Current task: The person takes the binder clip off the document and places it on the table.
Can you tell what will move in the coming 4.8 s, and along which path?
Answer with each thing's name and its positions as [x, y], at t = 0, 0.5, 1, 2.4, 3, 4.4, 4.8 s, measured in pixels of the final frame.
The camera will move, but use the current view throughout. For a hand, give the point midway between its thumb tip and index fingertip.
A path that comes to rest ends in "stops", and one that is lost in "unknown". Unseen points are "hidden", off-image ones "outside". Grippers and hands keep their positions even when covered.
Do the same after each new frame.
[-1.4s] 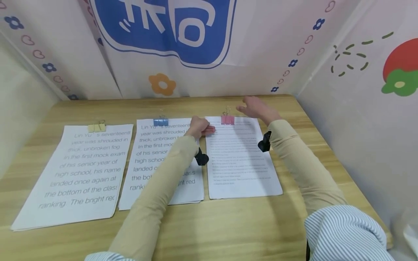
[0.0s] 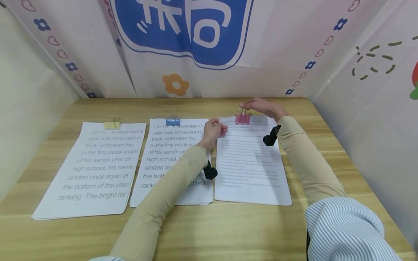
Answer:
pink binder clip: [242, 118] [243, 119] [245, 115] [290, 122] [288, 129] stops
right hand: [236, 107] [237, 110] [239, 104] [284, 110] [283, 117] stops

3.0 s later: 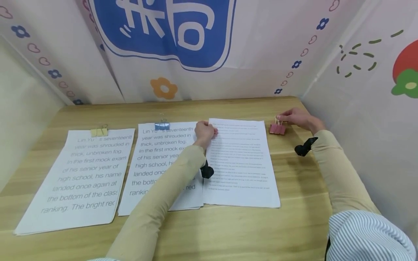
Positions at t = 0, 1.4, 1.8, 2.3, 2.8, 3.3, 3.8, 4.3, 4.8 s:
small-print paper stack: [240, 161] [238, 163] [238, 163] [226, 168] stops
left hand: [204, 124] [204, 125] [203, 125] [173, 119] [131, 125] [132, 130] stops
right hand: [271, 117] [267, 119] [269, 119] [260, 103] [227, 102] [195, 107] [177, 111] [155, 117] [152, 118]

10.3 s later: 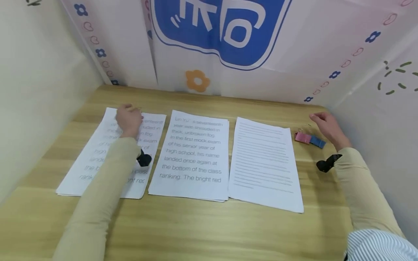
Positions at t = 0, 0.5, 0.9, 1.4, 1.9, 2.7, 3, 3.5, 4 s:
left hand: [127, 107] [93, 114] [100, 116] [104, 116] [102, 117] stops
right hand: [307, 114] [298, 109] [287, 106] [241, 98] [176, 99] [131, 104] [126, 109] [126, 103] unknown

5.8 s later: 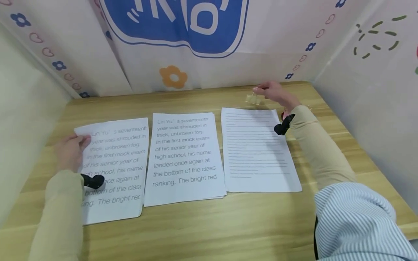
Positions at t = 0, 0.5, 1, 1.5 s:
yellow binder clip: hidden [283, 101] [304, 100] [320, 110]

